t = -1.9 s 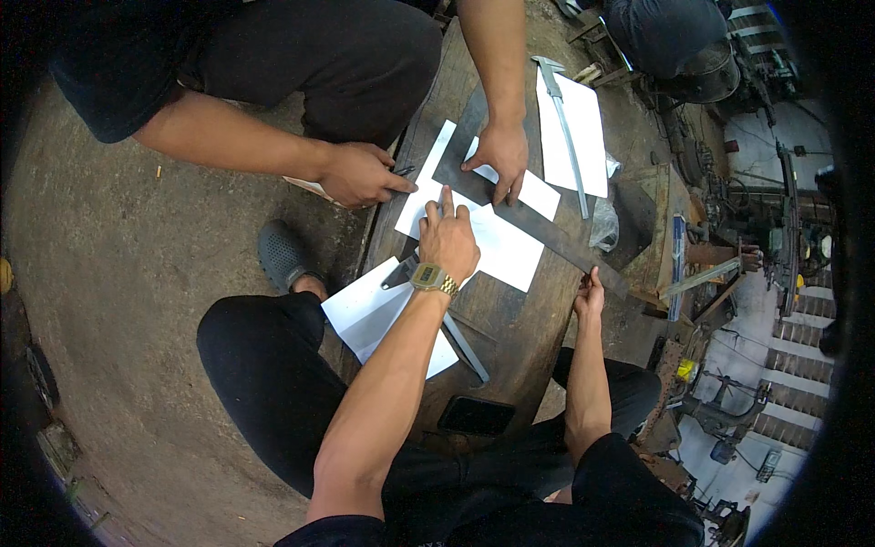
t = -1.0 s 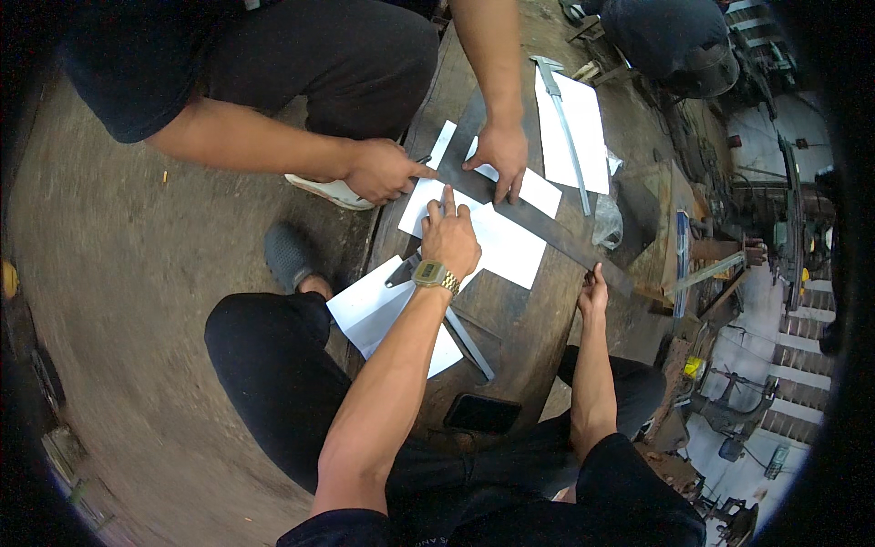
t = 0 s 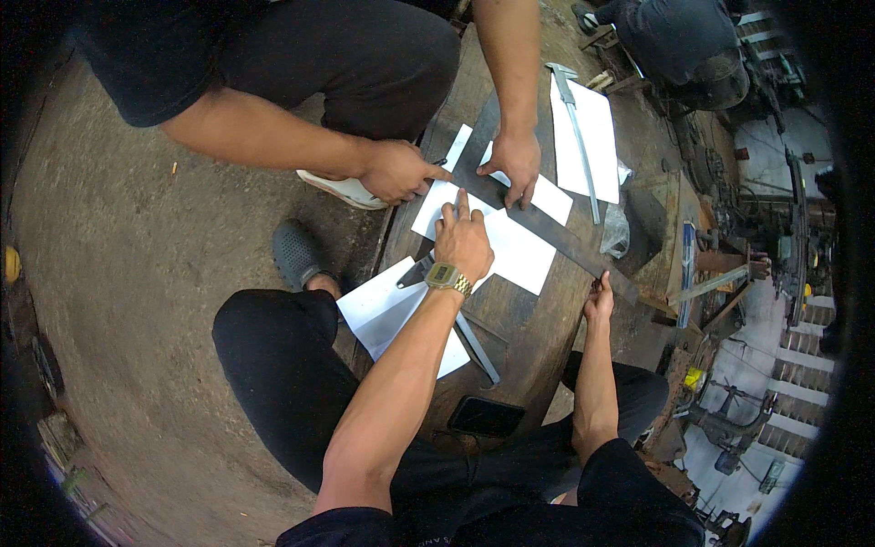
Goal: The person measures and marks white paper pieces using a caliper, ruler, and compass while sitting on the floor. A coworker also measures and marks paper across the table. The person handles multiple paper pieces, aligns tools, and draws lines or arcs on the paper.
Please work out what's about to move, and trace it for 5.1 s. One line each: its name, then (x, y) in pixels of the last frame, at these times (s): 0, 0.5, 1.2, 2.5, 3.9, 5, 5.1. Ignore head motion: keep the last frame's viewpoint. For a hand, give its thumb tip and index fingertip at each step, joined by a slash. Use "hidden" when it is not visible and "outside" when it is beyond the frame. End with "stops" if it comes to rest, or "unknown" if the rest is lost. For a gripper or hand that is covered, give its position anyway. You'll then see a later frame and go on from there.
small folded white paper: (454, 356) (454, 356) (454, 356) (454, 356) (454, 356) (516, 382) (517, 386)
left hand: (478, 243)/(471, 221) (479, 243)/(472, 222) (480, 239)/(472, 223) (476, 248)/(471, 221) (506, 378)/(519, 363) (544, 347)/(539, 334) (549, 354)/(546, 338)
right hand: (607, 271)/(599, 270) (608, 271)/(600, 274) (608, 270)/(601, 275) (608, 271)/(595, 268) (603, 368)/(607, 370) (570, 360)/(571, 362) (568, 364)/(573, 366)

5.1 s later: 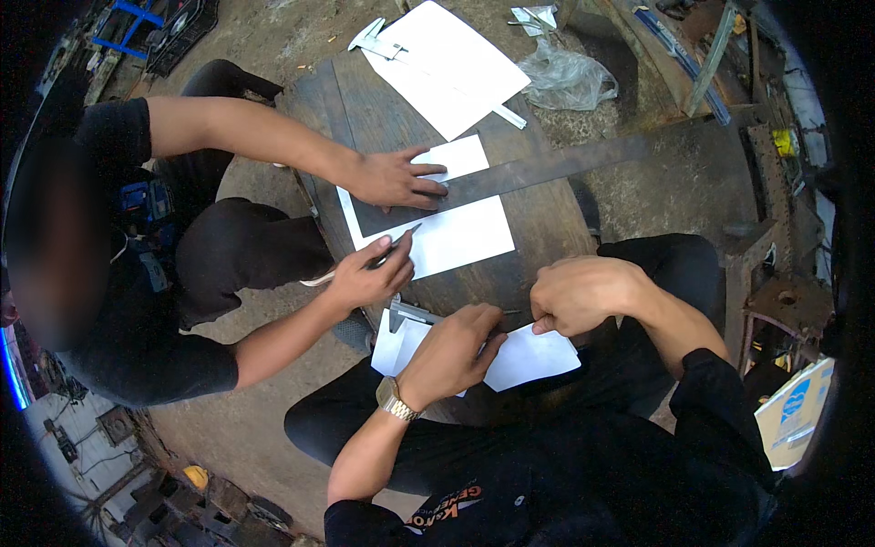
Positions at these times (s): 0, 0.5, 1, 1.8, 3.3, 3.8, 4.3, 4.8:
small folded white paper: (529, 356) (486, 306) stops
left hand: (505, 339)/(497, 324) (516, 346)/(511, 333) (522, 344)/(514, 336) (514, 343)/(511, 334) (511, 340)/(507, 330) (477, 293)/(464, 277) (462, 293)/(451, 274) (465, 299)/(453, 279)
right hand: (541, 331)/(559, 321) (542, 265)/(547, 244) (515, 173)/(510, 105) (539, 208)/(530, 158) (532, 229)/(531, 205) (494, 237)/(489, 230) (497, 242)/(492, 232) (502, 249)/(487, 233)

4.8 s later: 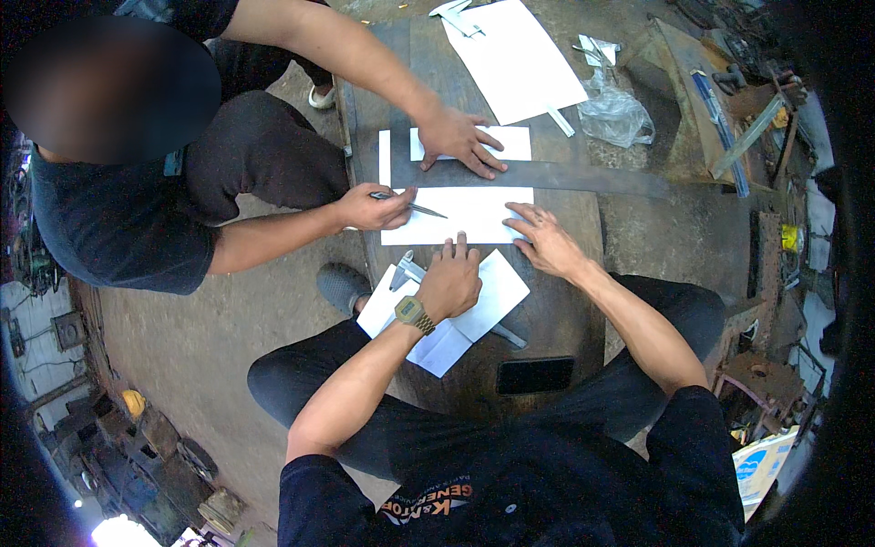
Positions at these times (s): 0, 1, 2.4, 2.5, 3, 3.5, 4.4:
right hand: (520, 240)/(511, 222) (496, 215)/(490, 192) (530, 209)/(531, 193) (530, 208)/(530, 191) (531, 209)/(532, 190) (542, 205)/(543, 193) (610, 191)/(605, 196)

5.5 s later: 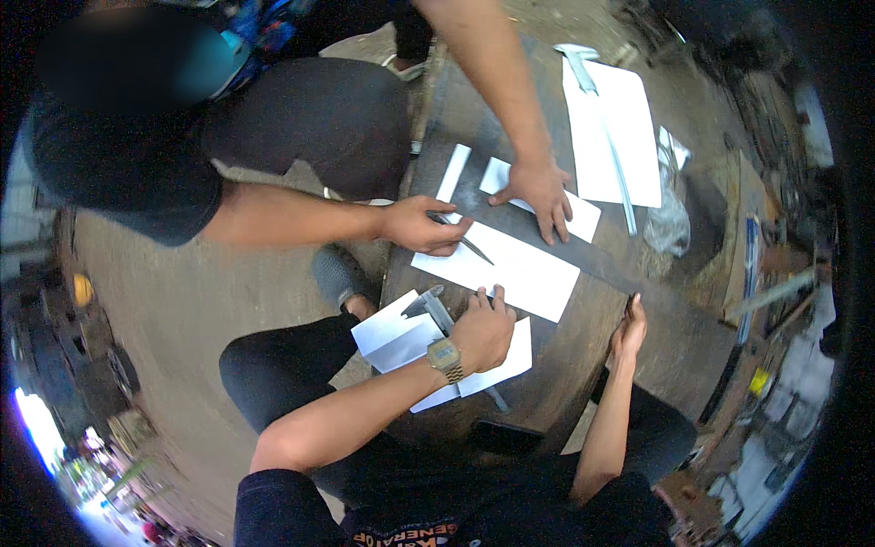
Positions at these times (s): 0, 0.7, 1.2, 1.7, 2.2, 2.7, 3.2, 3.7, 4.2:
dark metal L-shaped square ruler: (569, 250) (585, 241) (585, 243) (581, 245) (566, 246) (574, 244) stops

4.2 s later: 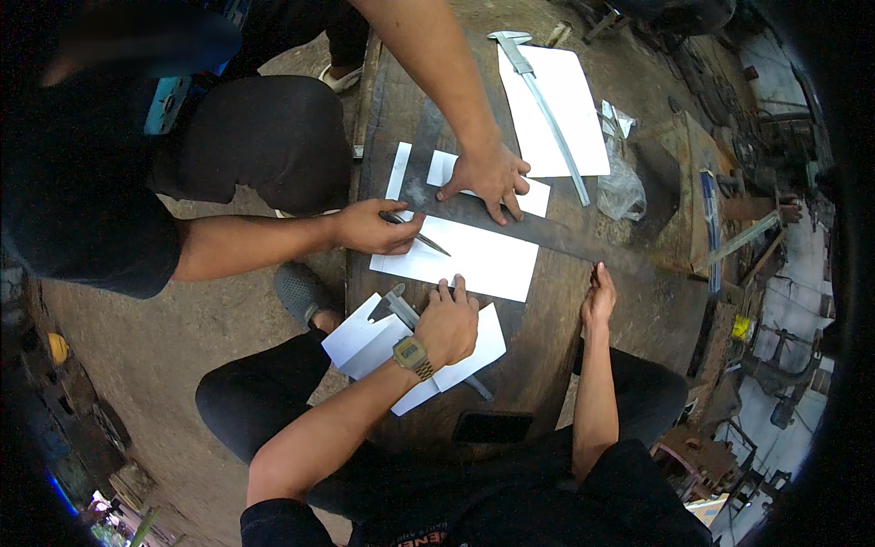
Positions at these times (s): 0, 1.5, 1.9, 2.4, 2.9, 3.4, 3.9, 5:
steel vernier caliper: (409, 317) (409, 317) (409, 317) (409, 317) (409, 317) (409, 317) (409, 317) (473, 351)
small folded white paper: (480, 347) (505, 386) (521, 387) (503, 400) (527, 408) (509, 411) (493, 411) (439, 456)
dark metal L-shaped square ruler: (533, 228) (545, 243) stops
left hand: (466, 328)/(459, 302) (484, 379)/(477, 372) (492, 394)/(485, 387) (489, 395)/(479, 389) (487, 390)/(476, 389) (507, 406)/(497, 395) (501, 401)/(489, 394) (441, 448)/(440, 433)
right hand: (602, 264)/(597, 261) (553, 402)/(549, 381) (573, 403)/(573, 392) (556, 400)/(556, 391) (577, 393)/(576, 393) (552, 401)/(554, 388) (547, 406)/(544, 402) (455, 337)/(457, 324)

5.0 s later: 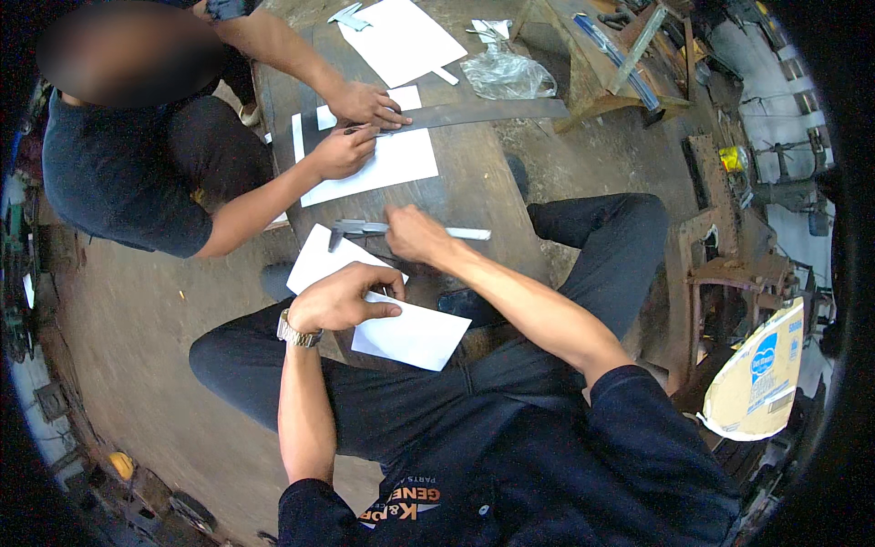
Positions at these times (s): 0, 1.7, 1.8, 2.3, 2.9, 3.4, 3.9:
steel vernier caliper: (407, 230) (490, 213) (492, 215) (477, 243) (501, 220) (535, 254) (460, 264)
small folded white paper: (410, 332) (472, 228) stops
left hand: (400, 315)/(394, 301) (445, 206)/(445, 208) (442, 210)/(444, 212) (439, 224)/(436, 230) (398, 249)/(399, 253) (461, 278)/(432, 261) (367, 267)/(376, 266)
right hand: (396, 233)/(396, 224) (485, 207)/(487, 178) (479, 213)/(475, 184) (475, 229)/(472, 200) (489, 237)/(490, 211) (488, 274)/(481, 250) (458, 277)/(448, 255)

